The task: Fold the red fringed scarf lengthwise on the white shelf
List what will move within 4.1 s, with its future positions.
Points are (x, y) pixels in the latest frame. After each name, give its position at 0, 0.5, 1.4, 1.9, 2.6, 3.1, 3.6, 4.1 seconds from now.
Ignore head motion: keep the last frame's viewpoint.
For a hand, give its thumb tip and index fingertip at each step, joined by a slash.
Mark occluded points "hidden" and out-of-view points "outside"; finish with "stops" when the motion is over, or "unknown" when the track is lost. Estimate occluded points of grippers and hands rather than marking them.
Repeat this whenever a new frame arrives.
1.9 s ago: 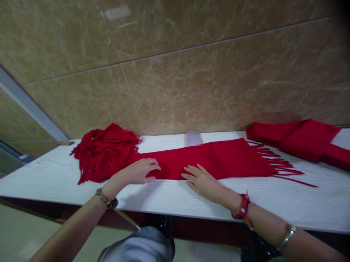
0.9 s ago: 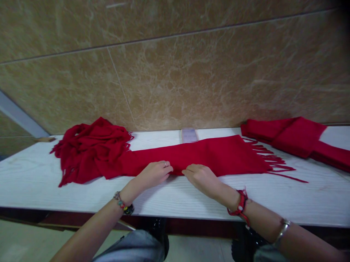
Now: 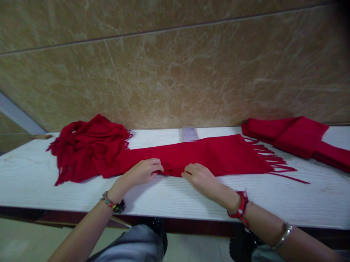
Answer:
left hand: (157, 171)/(162, 174) (154, 174)/(156, 175) (146, 173)/(150, 172) (145, 173)/(149, 172) (140, 173)/(142, 176) (147, 172)/(154, 171) (141, 169)/(151, 167) (148, 151)/(149, 149)
right hand: (185, 175)/(186, 179) (181, 178)/(180, 180) (160, 177)/(160, 178) (157, 177)/(157, 174) (157, 176)/(157, 177) (158, 179)/(157, 180) stops

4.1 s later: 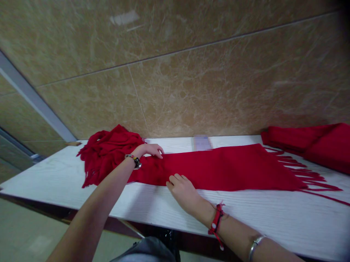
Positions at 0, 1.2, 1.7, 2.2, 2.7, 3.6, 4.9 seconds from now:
left hand: (162, 158)/(163, 156) (160, 157)/(160, 155) (161, 157)/(160, 155) (166, 155)/(166, 154) (168, 155)/(168, 153) (163, 170)/(166, 171) (185, 153)/(183, 153)
right hand: (172, 186)/(170, 187) (171, 187)/(169, 187) (171, 188)/(169, 187) (171, 188)/(169, 187) (171, 188)/(168, 187) (173, 185)/(171, 186) (186, 184)/(185, 187)

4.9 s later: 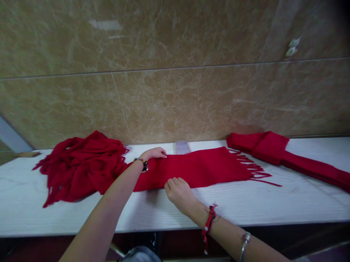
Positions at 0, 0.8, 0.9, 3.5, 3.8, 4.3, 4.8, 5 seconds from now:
red fringed scarf: (171, 168) (210, 161) (210, 162) (172, 168) (180, 168) (172, 166) stops
left hand: (167, 158)/(166, 159) (220, 138)/(220, 140) (222, 140)/(222, 142) (112, 159)/(113, 156) (171, 167)/(175, 162) (192, 175)/(196, 174) (207, 181)/(208, 178) (207, 176)/(207, 175)
right hand: (169, 187)/(169, 190) (247, 164)/(245, 166) (249, 166)/(247, 168) (212, 173)/(207, 174) (213, 172)/(206, 170) (222, 180)/(212, 171) (227, 173)/(221, 173) (228, 172)/(223, 173)

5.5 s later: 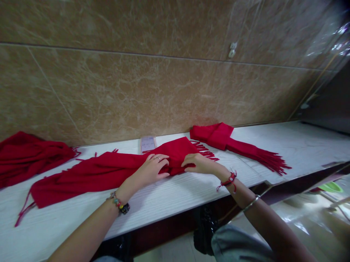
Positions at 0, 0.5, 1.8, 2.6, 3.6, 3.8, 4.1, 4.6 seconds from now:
red fringed scarf: (130, 167) (129, 167) (130, 166) (145, 154) (132, 172) stops
left hand: (168, 173)/(167, 167) (165, 174)/(168, 172) (164, 160)/(167, 161) (136, 155)/(143, 149) unknown
right hand: (185, 169)/(180, 169) (181, 168)/(179, 171) (182, 157)/(179, 159) (185, 150)/(182, 152) (184, 165)/(182, 170) (184, 165)/(181, 169) (183, 164)/(179, 168) (185, 165)/(181, 169)

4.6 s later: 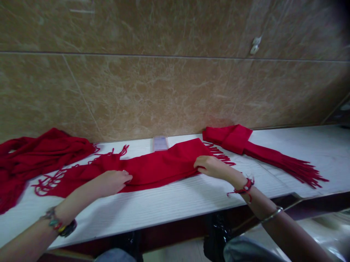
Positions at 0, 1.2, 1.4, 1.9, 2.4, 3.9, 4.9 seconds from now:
left hand: (123, 180)/(128, 181) (170, 173)/(176, 172) (164, 163)/(168, 164) (169, 174)/(174, 175) (173, 176)/(177, 178) (189, 165)/(183, 151) (151, 160)/(146, 152)
right hand: (198, 167)/(194, 171) (201, 166)/(197, 167) (202, 163)/(197, 163) (205, 164)/(200, 165) (209, 165)/(204, 166) (192, 157)/(191, 148) (183, 152)/(183, 143)

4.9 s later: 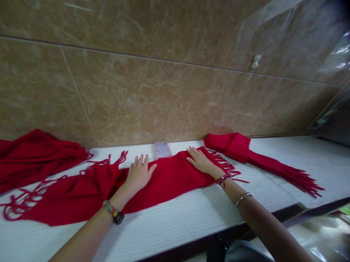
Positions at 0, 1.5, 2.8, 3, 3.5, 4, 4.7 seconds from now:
red fringed scarf: (153, 183) (150, 186) (149, 186) (149, 185) (149, 186) (149, 187) (156, 174)
left hand: (154, 168)/(148, 159) (66, 170)/(68, 171) (58, 176)/(57, 176) (47, 172)/(45, 170) (69, 175)/(67, 174) (75, 171)/(69, 162) (124, 199)/(127, 192)
right hand: (188, 159)/(186, 150) (136, 168)/(136, 168) (141, 163)/(140, 164) (139, 164)/(139, 165) (137, 166)/(137, 166) (134, 171)/(129, 167) (144, 191)/(137, 193)

